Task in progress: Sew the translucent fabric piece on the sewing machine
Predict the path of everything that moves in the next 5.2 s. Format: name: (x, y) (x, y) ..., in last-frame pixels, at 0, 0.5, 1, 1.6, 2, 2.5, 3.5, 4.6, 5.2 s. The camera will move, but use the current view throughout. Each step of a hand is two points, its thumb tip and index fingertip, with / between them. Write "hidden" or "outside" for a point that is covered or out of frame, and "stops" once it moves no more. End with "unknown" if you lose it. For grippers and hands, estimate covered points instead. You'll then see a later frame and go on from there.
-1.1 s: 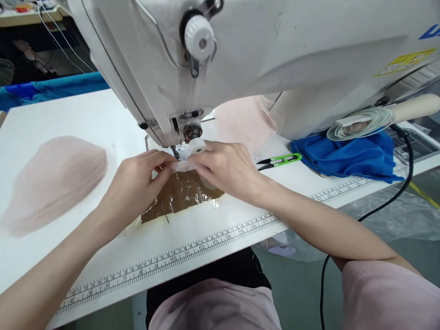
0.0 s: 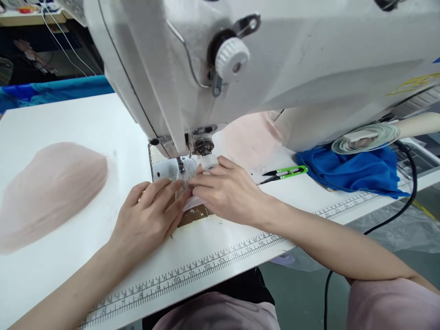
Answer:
translucent fabric piece: (190, 200) (187, 194) (184, 181) (184, 184) (183, 182) (182, 179) (180, 178) (178, 177) (182, 176)
left hand: (180, 203)/(189, 195) (176, 200)/(189, 189) (175, 189)/(185, 176) (176, 198)/(189, 185) (176, 195)/(185, 182) (178, 191)/(183, 178) (179, 191)/(183, 178) (168, 189)/(175, 176) (184, 199)/(183, 179)
right hand: (200, 186)/(199, 194) (198, 185)/(197, 193) (197, 175)/(193, 179) (194, 184)/(189, 187) (199, 178)/(190, 185) (198, 174)/(191, 181) (183, 186)/(187, 175) (200, 182)/(192, 187) (204, 176)/(195, 181)

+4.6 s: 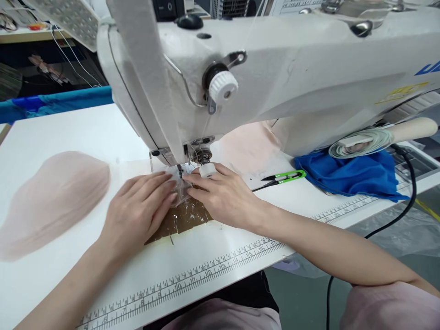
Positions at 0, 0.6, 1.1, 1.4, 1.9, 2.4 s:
left hand: (170, 195)/(176, 182) (185, 204)/(184, 184) (186, 205)/(186, 183) (187, 206)/(186, 182) (187, 205)/(185, 182) (174, 207)/(183, 198)
right hand: (201, 187)/(193, 193) (204, 182)/(196, 187) (204, 183)/(194, 181) (205, 183)/(192, 178) (202, 184)/(190, 178) (198, 187)/(185, 187)

